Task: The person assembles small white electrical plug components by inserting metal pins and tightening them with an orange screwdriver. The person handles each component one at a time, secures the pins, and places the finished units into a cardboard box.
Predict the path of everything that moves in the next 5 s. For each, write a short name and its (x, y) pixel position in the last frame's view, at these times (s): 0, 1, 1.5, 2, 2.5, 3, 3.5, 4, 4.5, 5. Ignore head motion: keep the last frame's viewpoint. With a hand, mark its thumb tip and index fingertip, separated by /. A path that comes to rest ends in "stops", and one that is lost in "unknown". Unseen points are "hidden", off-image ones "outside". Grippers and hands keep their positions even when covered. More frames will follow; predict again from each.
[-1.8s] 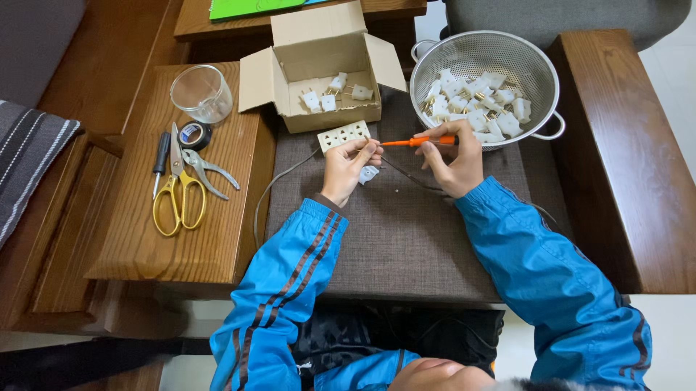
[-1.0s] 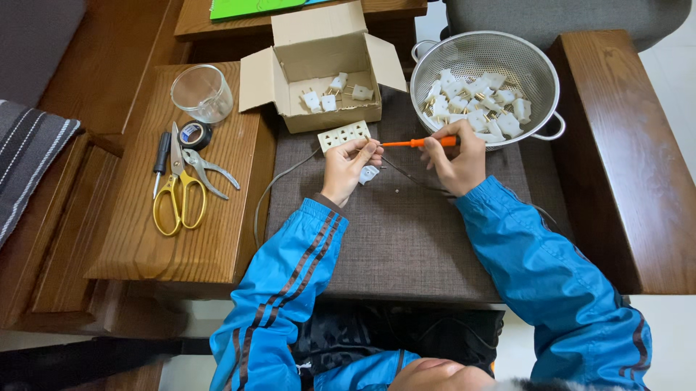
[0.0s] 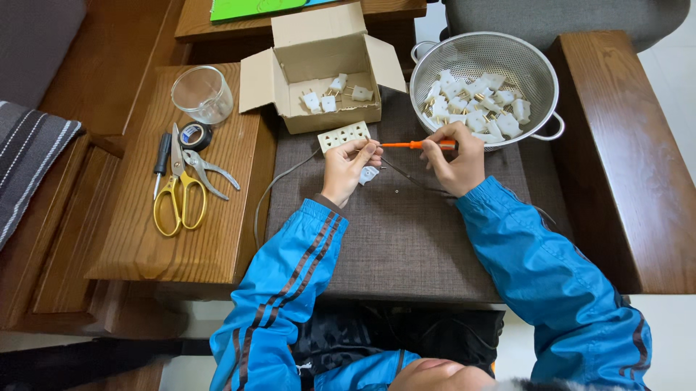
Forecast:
left hand: (373, 143)/(377, 142) (369, 141)/(373, 135) (369, 141)/(374, 132) (371, 144)/(375, 137) (372, 143)/(377, 139) (373, 144)/(377, 139) (371, 142)/(372, 133) (369, 140)/(369, 132) (365, 137)/(364, 126) (368, 141)/(368, 129)

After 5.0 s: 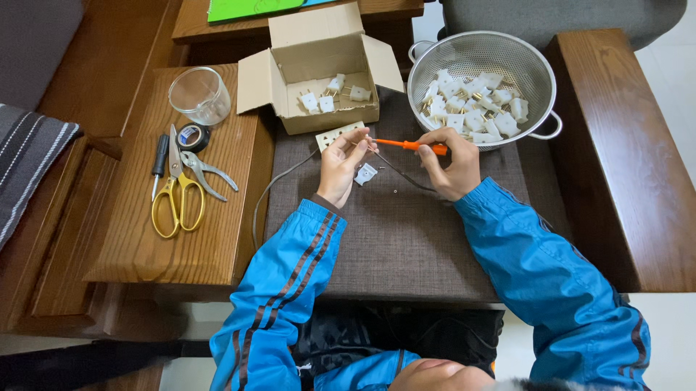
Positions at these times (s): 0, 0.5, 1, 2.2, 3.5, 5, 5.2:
orange screwdriver: (412, 146) (411, 147) (412, 146) (413, 147) (398, 150) (386, 143) (386, 143)
gray power cord with brass pins: (398, 172) (398, 172) (398, 173) (399, 175) (397, 174) (391, 152) (384, 150)
left hand: (366, 141)/(366, 129) (366, 141)/(367, 129) (367, 142)/(367, 131) (373, 144)/(372, 132) (372, 142)/(369, 134) (385, 151)/(379, 134) (379, 146)/(369, 131)
right hand: (424, 144)/(423, 142) (421, 145)/(421, 145) (422, 145)/(423, 142) (416, 144)/(421, 142) (406, 159)/(401, 154) (390, 155)/(388, 152) (382, 152)/(380, 149)

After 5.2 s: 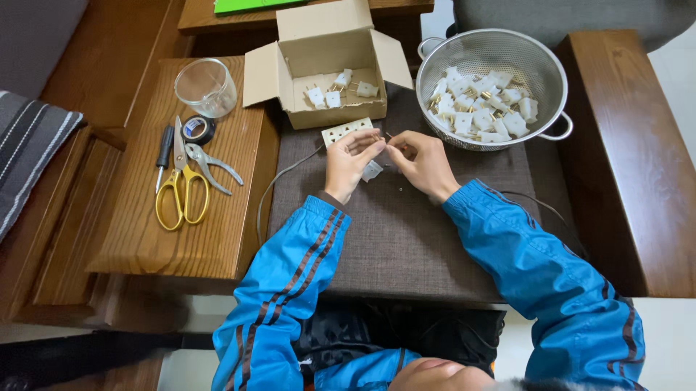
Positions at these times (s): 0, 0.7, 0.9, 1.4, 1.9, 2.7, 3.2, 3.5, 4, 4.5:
white plug housing half: hidden hidden hidden hidden hidden (358, 152) (381, 146) (378, 144) (381, 147) (387, 152)
left hand: (387, 144)/(377, 128) (378, 135)/(370, 125) (379, 136)/(373, 125) (377, 135)/(372, 126) (380, 138)/(377, 124) (357, 153)/(363, 141) (383, 145)/(379, 133) (383, 142)/(381, 124) (383, 146)/(381, 127) (390, 147)/(387, 132)
right hand: (390, 149)/(387, 146) (390, 153)/(389, 146) (391, 148)/(389, 146) (393, 147)/(389, 148) (396, 142)/(392, 141) (403, 144)/(398, 135) (400, 145)/(399, 138) (399, 146)/(397, 138) (400, 148)/(397, 141) (399, 148)/(394, 143)

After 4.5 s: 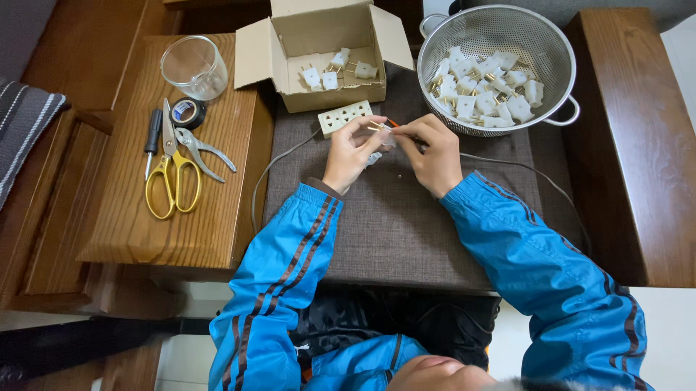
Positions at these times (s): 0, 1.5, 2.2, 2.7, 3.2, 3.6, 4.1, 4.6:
left hand: (389, 133)/(387, 117) (383, 127)/(379, 111) (380, 126)/(377, 117) (377, 123)/(378, 118) (378, 125)/(377, 114) (371, 120)/(371, 112) (388, 132)/(378, 108) (386, 131)/(383, 120)

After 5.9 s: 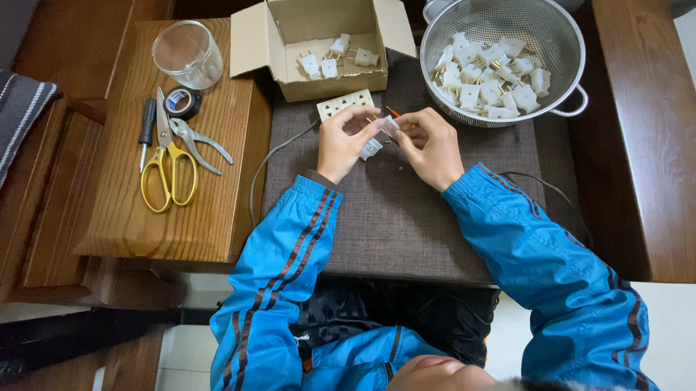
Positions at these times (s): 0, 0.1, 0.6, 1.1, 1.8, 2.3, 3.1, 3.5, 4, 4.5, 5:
white plug housing half: (390, 126) (390, 127) (388, 131) (389, 131) (392, 126) (389, 130) (387, 130) (388, 140) (390, 143) (398, 131) (398, 131)
left hand: (386, 121)/(379, 109) (386, 122)/(380, 114) (387, 125)/(383, 118) (392, 130)/(386, 124) (388, 123)/(387, 115) (384, 118)/(382, 114) (386, 120)/(385, 114) (392, 125)/(390, 119) (390, 125)/(393, 114) (394, 126)/(391, 110) (392, 126)/(392, 122)
right hand: (399, 132)/(395, 118) (399, 133)/(397, 120) (397, 137)/(392, 123) (392, 138)/(389, 128) (392, 134)/(393, 118) (395, 130)/(391, 119) (394, 133)/(389, 119) (390, 137)/(386, 127) (391, 134)/(389, 125) (404, 119)/(402, 111) (401, 121)/(399, 114)

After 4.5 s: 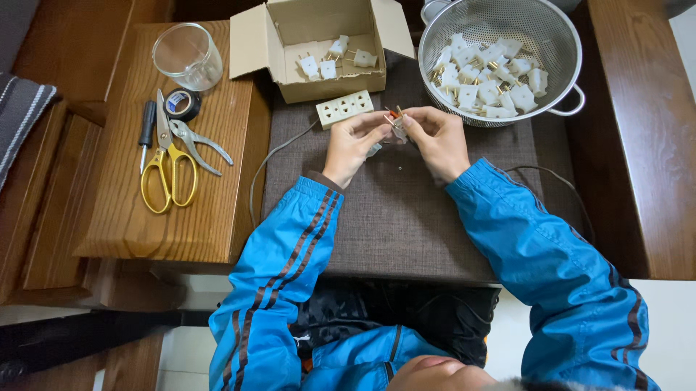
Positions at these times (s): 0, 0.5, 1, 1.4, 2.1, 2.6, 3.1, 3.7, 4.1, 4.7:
left hand: (393, 126)/(390, 110) (391, 126)/(391, 122) (388, 128)/(386, 125) (389, 121)/(389, 122) (390, 124)/(384, 127) (390, 125)/(384, 117) (389, 125)/(393, 116) (396, 131)/(399, 113) (392, 126)/(396, 114) (383, 120)/(388, 110)
right hand: (403, 119)/(401, 111) (400, 121)/(399, 113) (399, 124)/(398, 116) (397, 126)/(395, 118) (397, 127)/(395, 118) (396, 126)/(394, 115) (397, 125)/(396, 114) (401, 131)/(396, 119) (399, 132)/(400, 118) (400, 130)/(398, 126)

